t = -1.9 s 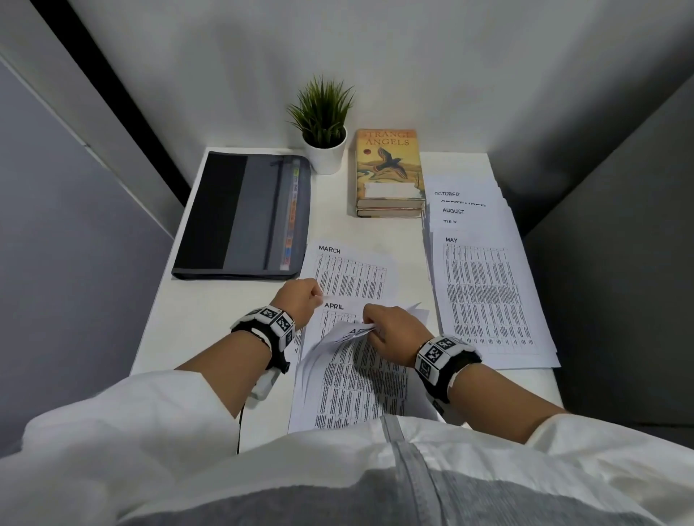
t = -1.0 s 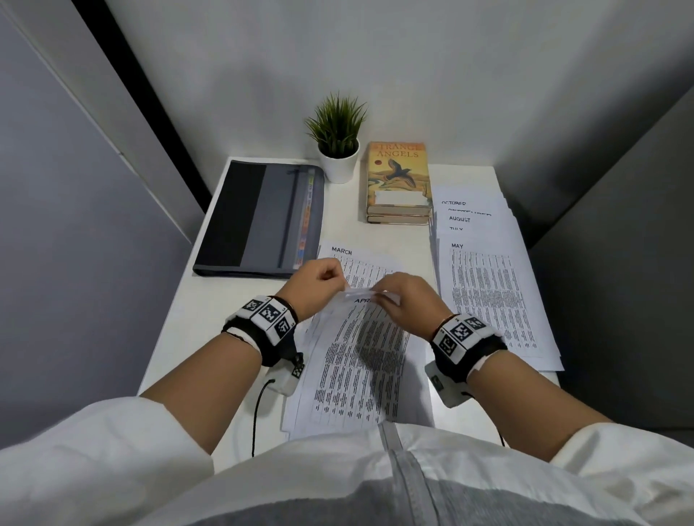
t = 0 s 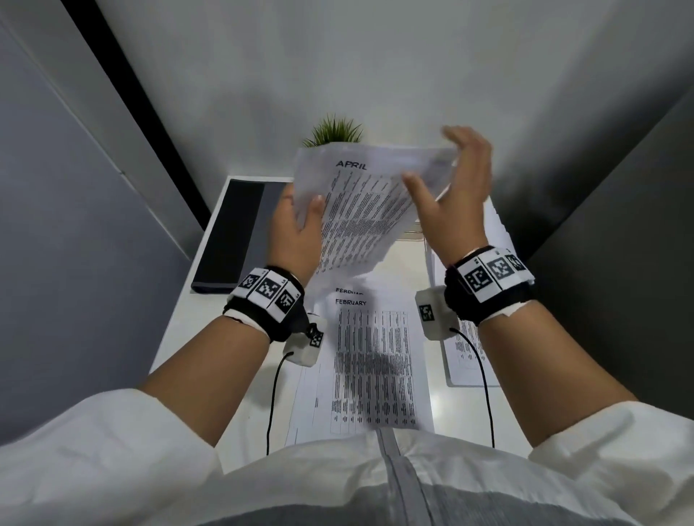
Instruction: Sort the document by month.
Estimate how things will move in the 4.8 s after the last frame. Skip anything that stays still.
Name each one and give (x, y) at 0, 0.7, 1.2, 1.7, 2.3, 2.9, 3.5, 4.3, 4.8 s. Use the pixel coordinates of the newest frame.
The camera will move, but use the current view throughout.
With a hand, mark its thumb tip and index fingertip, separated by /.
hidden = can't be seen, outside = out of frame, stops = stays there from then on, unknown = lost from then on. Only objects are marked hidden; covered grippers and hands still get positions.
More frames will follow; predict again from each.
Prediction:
April printed sheets: (363, 208) (384, 244) (386, 234) (378, 223) (476, 309) (491, 328) (488, 314) stops
February printed sheets: (372, 363) (372, 363) (372, 363) (372, 363) (372, 363) (372, 363) (377, 372) (377, 382) (378, 381)
left hand: (320, 195)/(315, 183) (334, 252)/(330, 244) (334, 251)/(331, 235) (324, 214)/(323, 207) (332, 301)/(334, 285) (330, 305)/(332, 294) (345, 310)/(348, 311) (322, 333)/(318, 335) (335, 319)/(321, 328)
right hand: (406, 175)/(440, 137) (410, 271)/(412, 256) (405, 277)/(402, 265) (425, 245)/(431, 237) (524, 324)/(518, 328) (537, 343)/(540, 346) (376, 319)/(371, 308) (379, 333)/(376, 330) (374, 311)/(372, 313)

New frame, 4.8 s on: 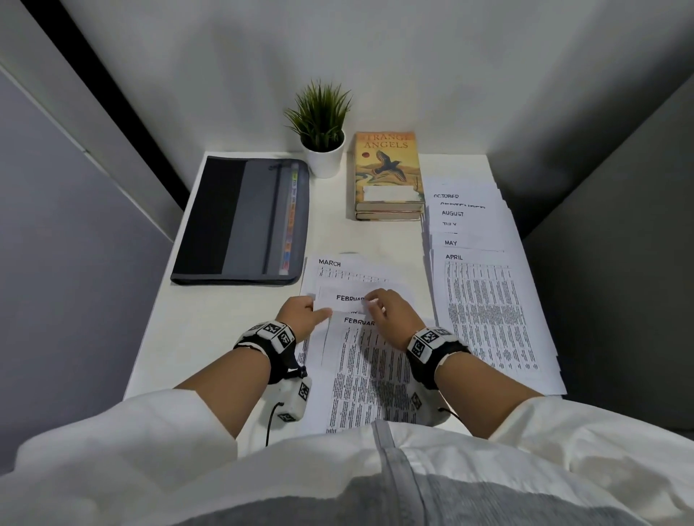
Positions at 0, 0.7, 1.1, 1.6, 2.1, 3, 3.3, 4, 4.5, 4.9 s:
March printed sheets: (356, 272) (356, 272) (354, 292) (354, 298) (350, 298) (338, 289) (345, 268) (358, 181) (376, 237) (376, 214)
left hand: (327, 309)/(312, 320) (335, 311)/(325, 312) (332, 312)/(329, 311) (329, 308)/(326, 311) (306, 303)/(319, 296) (306, 245)/(307, 251) (302, 228)/(306, 230) (295, 156)/(290, 139) (328, 233)/(319, 217) (327, 227)/(317, 214)
right hand: (368, 300)/(366, 301) (375, 314)/(375, 324) (370, 315)/(365, 310) (370, 317)/(366, 319) (361, 294)/(366, 296) (362, 262)/(357, 261) (370, 217)/(368, 215) (418, 163)/(480, 123) (412, 240)/(413, 224) (408, 228)/(405, 213)

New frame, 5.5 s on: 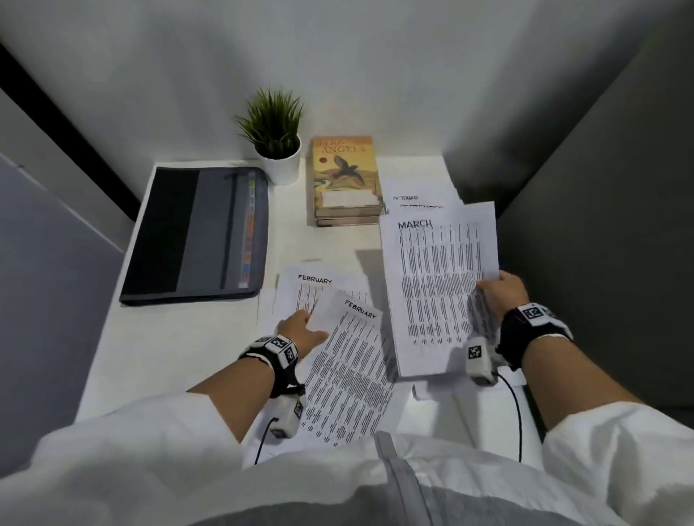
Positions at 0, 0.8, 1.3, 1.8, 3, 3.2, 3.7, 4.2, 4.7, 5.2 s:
March printed sheets: (445, 287) (464, 349) (435, 362) stops
February printed sheets: (349, 374) (337, 394) (334, 400) (334, 392) (319, 384) (321, 386) (300, 379) (290, 341) (274, 240) (308, 202)
January printed sheets: hidden hidden hidden (283, 333) (283, 333) (301, 311) (308, 321) (317, 353) stops
left hand: (326, 333)/(312, 323) (296, 333)/(296, 338) (295, 344)/(295, 345) (270, 351)/(280, 356) (264, 328)/(264, 324) (276, 325)/(265, 332) (251, 284)/(253, 289) (273, 260)/(264, 270) (263, 195)/(249, 184) (253, 179)/(239, 164)
right hand: (482, 284)/(474, 279) (492, 324)/(508, 319) (338, 332)/(342, 331) (346, 320)/(337, 320) (339, 320)/(329, 313) (337, 317)/(333, 317) (327, 323)/(325, 323) (310, 272)/(313, 271) (292, 159)/(294, 156) (360, 187)/(367, 171)

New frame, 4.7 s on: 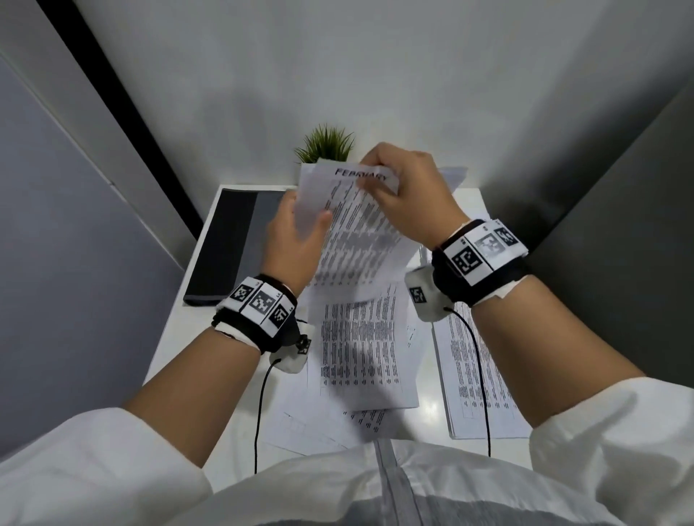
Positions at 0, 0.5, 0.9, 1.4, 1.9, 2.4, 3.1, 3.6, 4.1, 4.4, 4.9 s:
February printed sheets: (356, 231) (372, 211) (379, 270) (370, 271) (472, 355) (490, 373) (476, 309) stops
January printed sheets: (360, 345) (360, 345) (360, 345) (360, 345) (367, 340) (363, 367) (351, 387) (365, 292) (366, 292) (363, 297) (385, 305)
left hand: (328, 208)/(317, 198) (320, 195)/(308, 182) (335, 271)/(332, 261) (330, 269)/(321, 259) (349, 343)/(311, 314) (346, 365)/(309, 322) (317, 351)/(296, 344) (321, 271)/(324, 253) (314, 279)/(308, 266) (313, 285)/(305, 269) (338, 282)/(334, 278)
right hand: (358, 178)/(359, 175) (408, 206)/(414, 194) (400, 287)/(398, 278) (405, 265)/(404, 255) (513, 343)/(505, 334) (535, 364)/(537, 360) (390, 362)/(396, 364) (406, 283)/(408, 271) (395, 286)/(400, 271) (390, 292)/(392, 281) (425, 286)/(422, 285)

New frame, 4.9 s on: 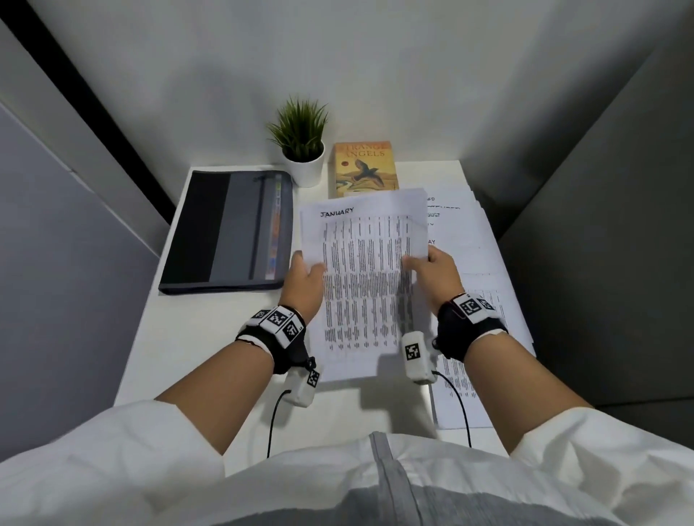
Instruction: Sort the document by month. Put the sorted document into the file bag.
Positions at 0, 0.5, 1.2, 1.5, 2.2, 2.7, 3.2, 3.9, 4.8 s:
January printed sheets: (365, 282) (473, 354) (476, 351) (476, 351) (476, 351) (476, 351) (476, 351) (465, 351) (463, 351)
grey and black expanding file bag: (229, 230) (230, 229) (251, 279) (292, 311) (318, 301) (306, 304) (312, 310) stops
left hand: (317, 262)/(313, 257) (262, 294)/(255, 269) (308, 320)/(309, 308) (371, 334)/(370, 322) (276, 281)/(290, 246) (278, 303)/(299, 285) (293, 313)/(306, 294) stops
right hand: (405, 260)/(402, 260) (502, 332)/(504, 333) (402, 303)/(404, 306) (369, 307)/(372, 318) (394, 241)/(382, 239) (448, 309)/(470, 293) (521, 428)/(544, 429) (510, 418)/(558, 405) (506, 398)/(517, 385)

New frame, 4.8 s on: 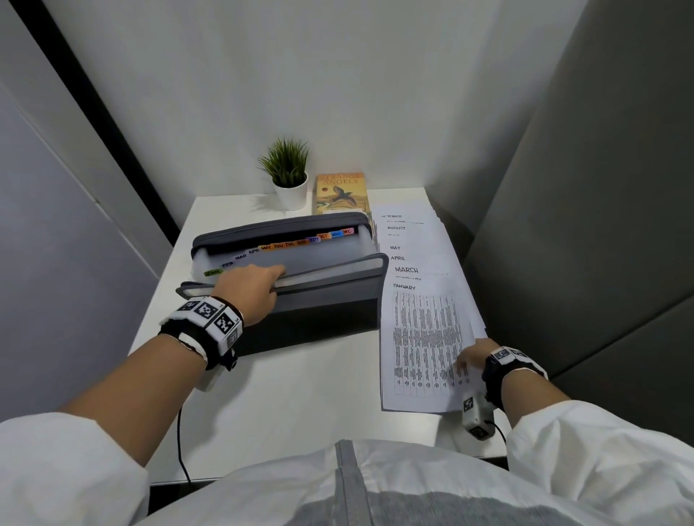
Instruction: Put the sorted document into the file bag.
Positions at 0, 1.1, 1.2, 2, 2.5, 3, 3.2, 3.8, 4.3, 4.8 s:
February printed sheets: (422, 278) (422, 278) (422, 278) (422, 278) (422, 278) (422, 278) (422, 278) (422, 278) (422, 278) (435, 329)
January printed sheets: (428, 339) (277, 168) (272, 196) (299, 239) (291, 280) hidden hidden hidden hidden hidden
grey and black expanding file bag: (291, 287) (285, 301) (284, 299) (280, 298) (275, 294) (277, 291) (281, 291) (297, 283) (301, 282) (303, 281)
left hand: (273, 285)/(282, 271) (255, 298)/(243, 309) (251, 298)/(244, 307) (220, 294)/(215, 282) (220, 297)/(215, 288) (220, 300)/(220, 279) (246, 302)/(241, 283) (280, 276)/(287, 268) (286, 281)/(290, 271) (285, 281)/(286, 277)
right hand: (458, 366)/(470, 358) (310, 186)/(309, 177) (305, 202)/(301, 195) (312, 213)/(312, 209) (306, 261)/(302, 261) (312, 250)/(317, 263) (313, 252)/(318, 267) (456, 306)/(460, 308) (463, 372)/(499, 350) (466, 368)/(495, 348)

